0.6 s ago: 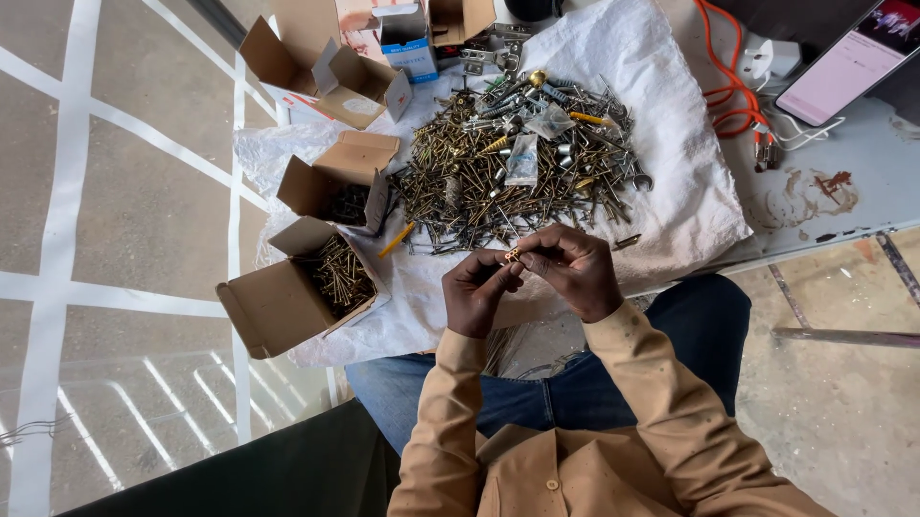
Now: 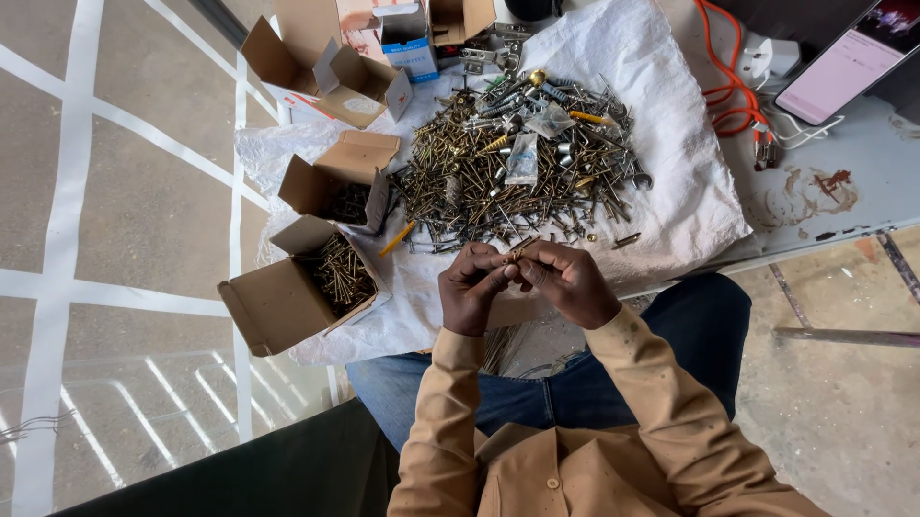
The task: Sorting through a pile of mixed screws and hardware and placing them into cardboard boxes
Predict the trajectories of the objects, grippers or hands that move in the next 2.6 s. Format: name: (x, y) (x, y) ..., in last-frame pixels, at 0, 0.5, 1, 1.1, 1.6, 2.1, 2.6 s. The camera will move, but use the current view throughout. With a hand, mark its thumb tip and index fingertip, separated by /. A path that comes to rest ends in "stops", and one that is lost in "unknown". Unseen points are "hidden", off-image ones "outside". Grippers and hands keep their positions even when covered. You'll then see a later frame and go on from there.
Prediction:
right hand: (512, 261)/(508, 270) (518, 268)/(508, 276) (517, 263)/(510, 267) (513, 265)/(509, 270) (523, 270)/(510, 279) (510, 276)/(507, 285) (619, 225)/(627, 217)

